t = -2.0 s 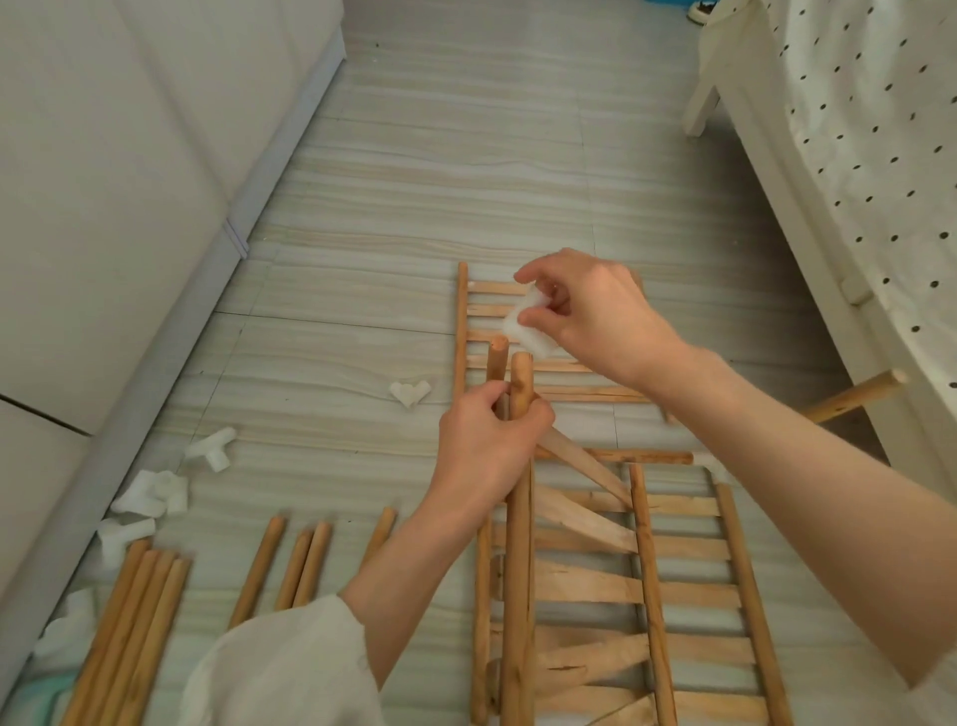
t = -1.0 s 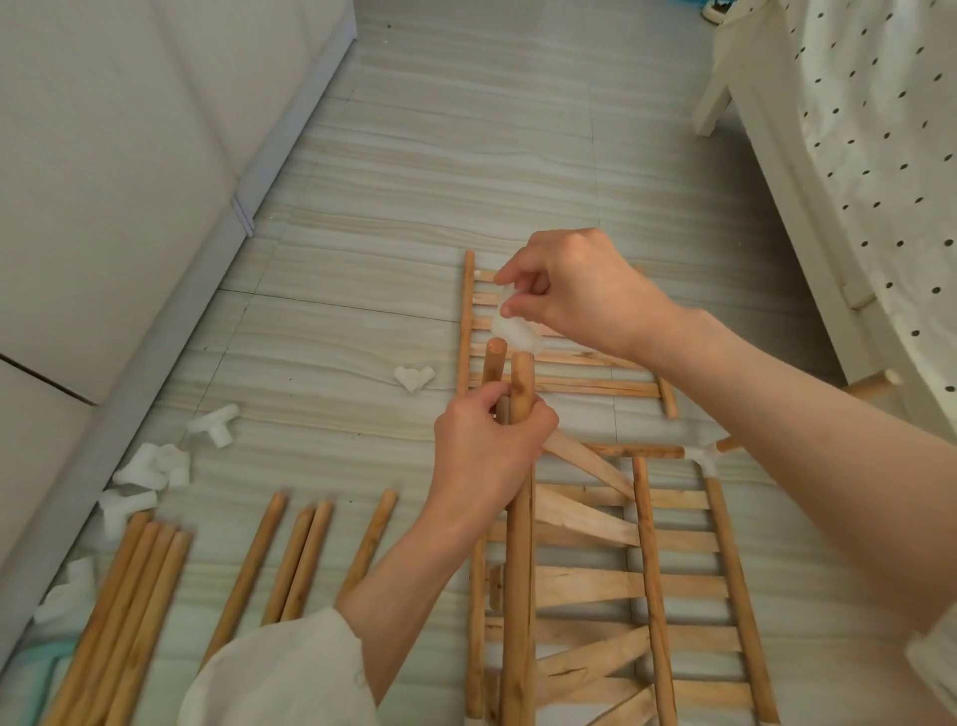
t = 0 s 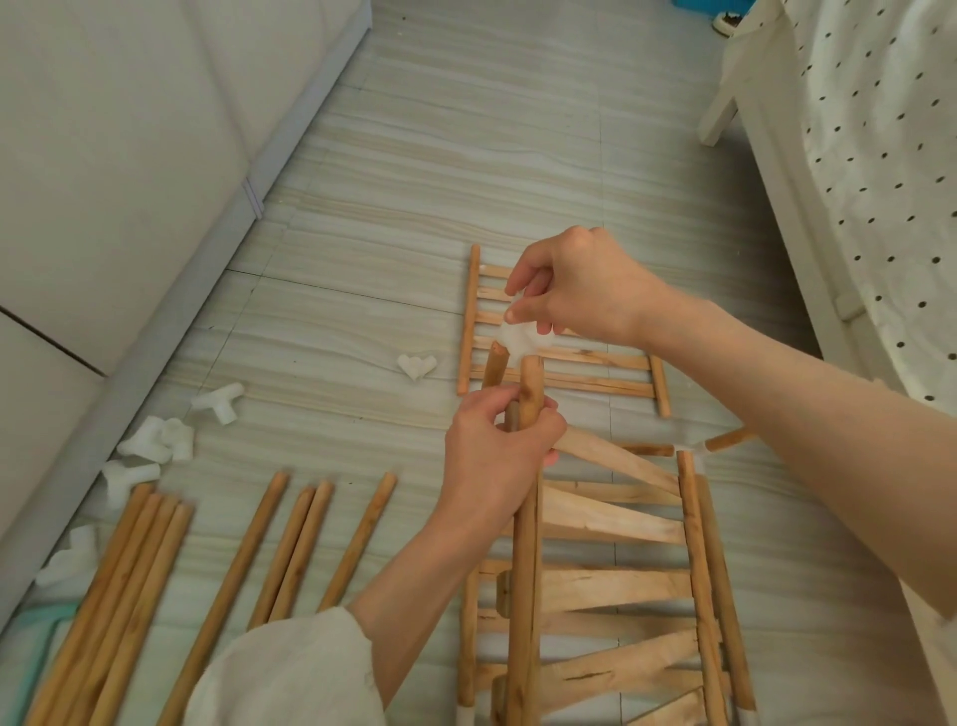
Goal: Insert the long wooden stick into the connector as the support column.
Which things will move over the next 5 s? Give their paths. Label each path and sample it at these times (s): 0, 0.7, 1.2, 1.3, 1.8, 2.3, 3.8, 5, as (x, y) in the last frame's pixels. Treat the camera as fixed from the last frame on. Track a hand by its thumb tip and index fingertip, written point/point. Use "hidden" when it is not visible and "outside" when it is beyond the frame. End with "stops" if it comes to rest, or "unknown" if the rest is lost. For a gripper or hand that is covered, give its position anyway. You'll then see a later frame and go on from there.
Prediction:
white plastic connector: (522, 332) (516, 345) (517, 345) (517, 345) (507, 349) (508, 331) (532, 347) (524, 356)
slatted wooden rack: (610, 594) (613, 591) (618, 593) (618, 590) (617, 587) (602, 590) (679, 612) (685, 617)
left hand: (557, 410)/(564, 405) (556, 413)/(561, 411) (545, 407)/(548, 412) (540, 408)/(543, 411) (532, 402)/(534, 400) (535, 398)/(514, 346) (513, 293)/(551, 335) (559, 384)/(514, 339)
right hand: (501, 315)/(507, 297) (498, 316)/(498, 299) (497, 325)/(506, 304) (495, 322)/(504, 303) (489, 326)/(502, 314) (487, 275)/(492, 283) (561, 376)/(597, 440) (565, 379)/(570, 416)

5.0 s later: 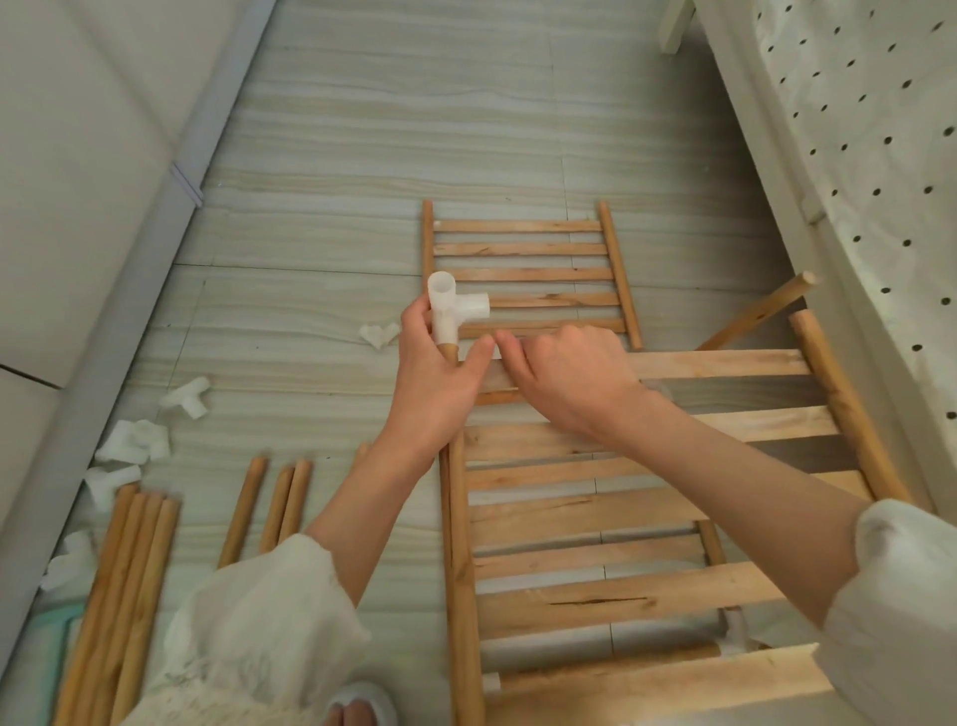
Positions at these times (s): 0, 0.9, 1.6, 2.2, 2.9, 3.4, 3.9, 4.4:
slatted wooden rack: (665, 539) (674, 499) (692, 497) (609, 489) (609, 489) (594, 488) (588, 501) (576, 509)
wooden stick: (295, 518) (295, 518) (322, 509) outside (656, 255) (648, 298) (628, 302) (589, 317)
left hand: (490, 331)/(444, 292) (279, 502)/(295, 488) (336, 492)/(331, 476) (318, 87)/outside (506, 217)/(525, 203) (477, 307)/(468, 287) (460, 292)/(462, 293) (449, 303)/(454, 304)
right hand: (493, 324)/(511, 362) (364, 451)/(390, 444) (360, 451)/(376, 458) (440, 313)/(444, 282) (669, 272)/(651, 233) (628, 291)/(612, 267) (605, 303)/(599, 301) (565, 306)/(555, 293)

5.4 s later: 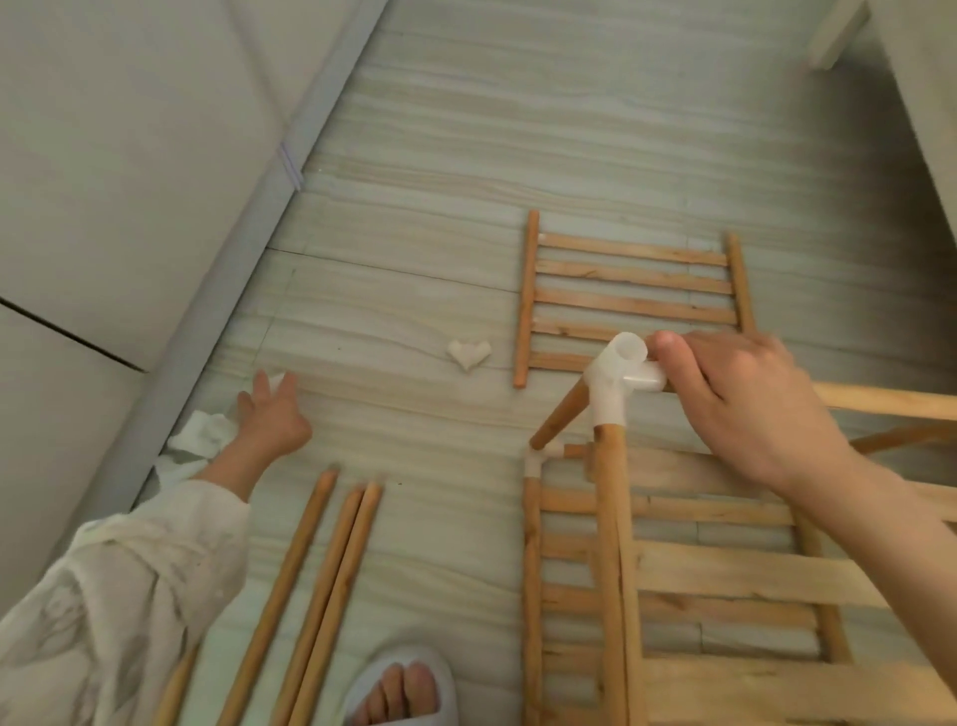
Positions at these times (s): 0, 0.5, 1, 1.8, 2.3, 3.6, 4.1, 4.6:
slatted wooden rack: (770, 614) (753, 597) (657, 549) stops
wooden stick: (837, 397) (781, 387) (646, 361) (646, 361) (646, 361) (610, 328) (597, 338) (587, 334)
white plastic connector: (274, 383) (432, 364) outside outside outside outside outside outside
left hand: (288, 416)/(285, 371) (425, 373)/(433, 347) outside outside outside outside outside outside
right hand: (659, 331)/(665, 379) (662, 349)/(656, 388) outside outside outside outside outside outside

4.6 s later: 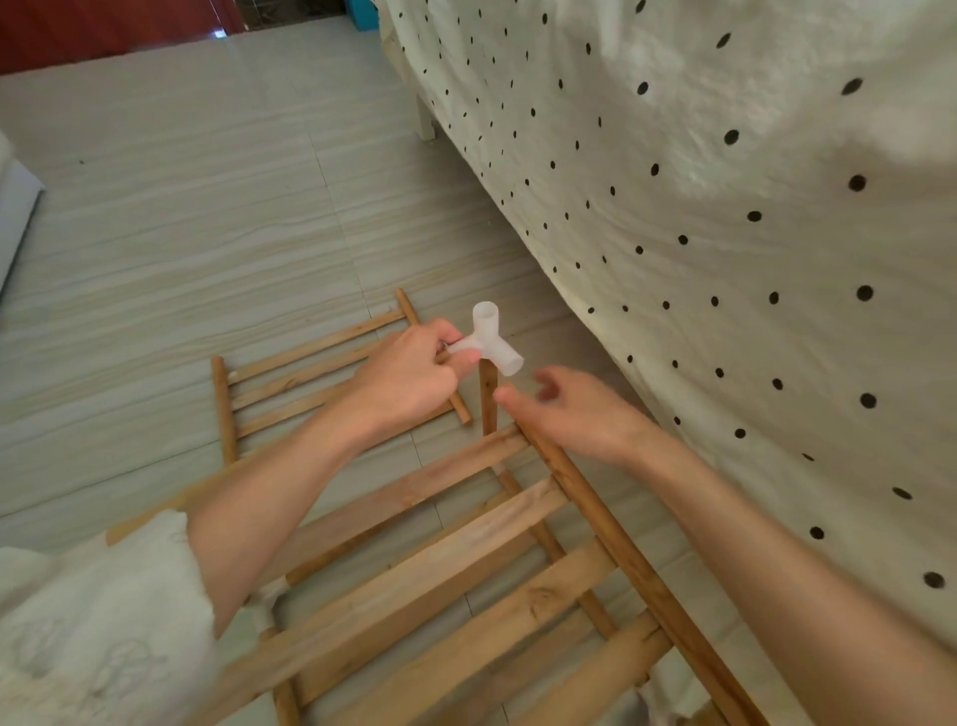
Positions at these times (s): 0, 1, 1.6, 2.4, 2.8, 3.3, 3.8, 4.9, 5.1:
slatted wooden rack: (471, 591) (485, 596) (477, 608) (479, 604) (450, 618) (416, 619) (404, 613) (401, 629) (406, 630)
wooden stick: (307, 437) (316, 431) hidden hidden (275, 459) (271, 441) (272, 440) (275, 429) (275, 432)
white plastic connector: (487, 340) (494, 334) (469, 362) (484, 364) (472, 335) (481, 348) (479, 349) (482, 354) (483, 356)
left hand: (477, 346)/(473, 350) (510, 328)/(496, 349) (511, 316)/(494, 356) (534, 315)/(525, 311) (496, 343)/(453, 340) (506, 362)/(469, 343) (509, 365)/(457, 363) (512, 349)/(489, 363) (507, 350)/(486, 365)
right hand: (491, 392)/(525, 372) (518, 389)/(515, 412) (491, 409)/(490, 431) (493, 407)/(490, 428) (500, 416)/(499, 431) (486, 425)/(487, 435) (479, 430)/(467, 412) (496, 429)/(489, 436) (503, 429)/(492, 443)

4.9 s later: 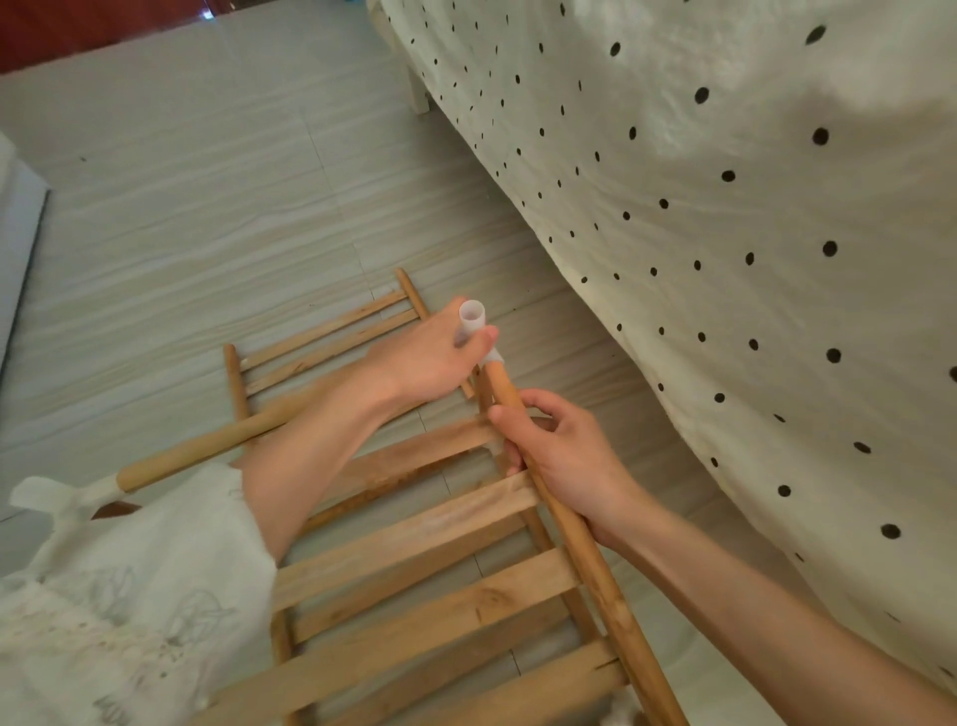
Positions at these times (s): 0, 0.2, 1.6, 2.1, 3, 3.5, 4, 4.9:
slatted wooden rack: (411, 591) (416, 592) (428, 582) (398, 522) (458, 426) stops
wooden stick: (284, 412) (284, 414) (278, 409) (271, 378) (289, 322) stops
white plastic connector: (476, 329) (476, 331) (466, 320) (418, 269) stops
left hand: (503, 323)/(483, 338) (498, 324)/(481, 340) (482, 317)/(457, 317) (219, 415)/(258, 380) outside outside outside outside
right hand: (489, 401)/(484, 408) (496, 401)/(488, 415) (476, 376)/(486, 440) (381, 385)/(411, 346) (102, 575)/(56, 503) (104, 558)/(86, 524) outside outside

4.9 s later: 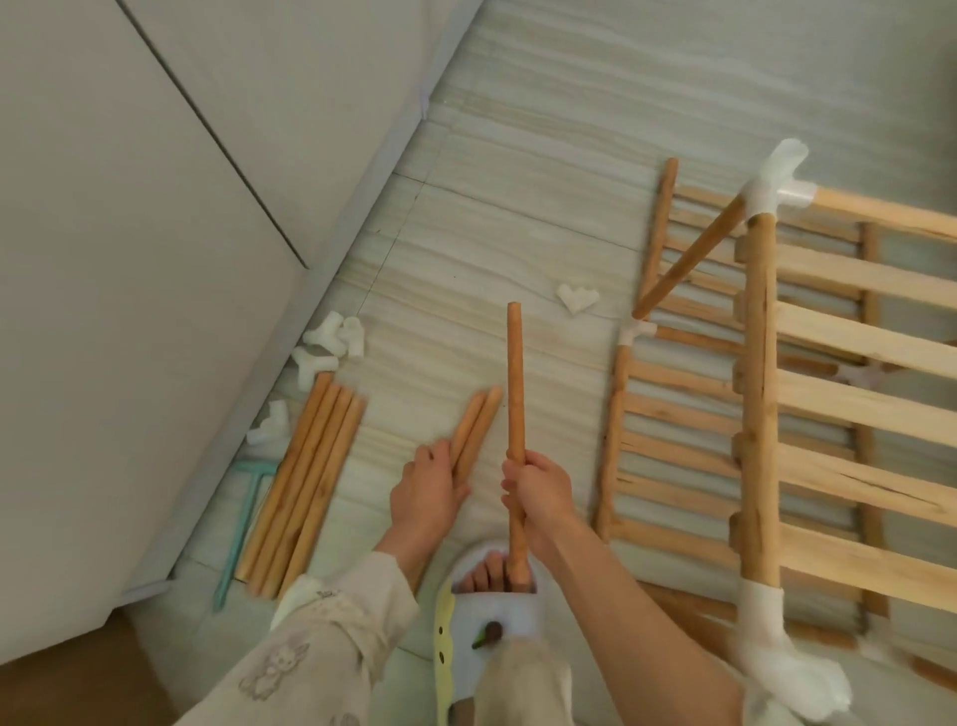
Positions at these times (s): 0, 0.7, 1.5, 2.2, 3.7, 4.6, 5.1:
slatted wooden rack: (852, 419) (852, 419) (856, 403) (856, 405) (919, 454) stops
wooden stick: (516, 442) (595, 348) outside outside (880, 645) stops
wooden stick: (446, 464) (462, 478) (462, 478) (462, 478) (462, 478) (462, 478) hidden
wooden stick: (464, 464) (484, 482) (484, 482) (484, 482) (484, 482) (484, 482) hidden
white plastic connector: (351, 335) (351, 335) (351, 335) (351, 335) hidden (631, 285) hidden
left hand: (467, 476)/(445, 445) (439, 316)/(440, 280) (847, 668)/(760, 567) (787, 547)/(697, 485) (345, 348)/(359, 318) (617, 269)/(647, 212) unknown
right hand: (506, 471)/(496, 460) (583, 321)/(556, 343) outside outside (588, 311)/(585, 279) (745, 323)/(736, 268) unknown

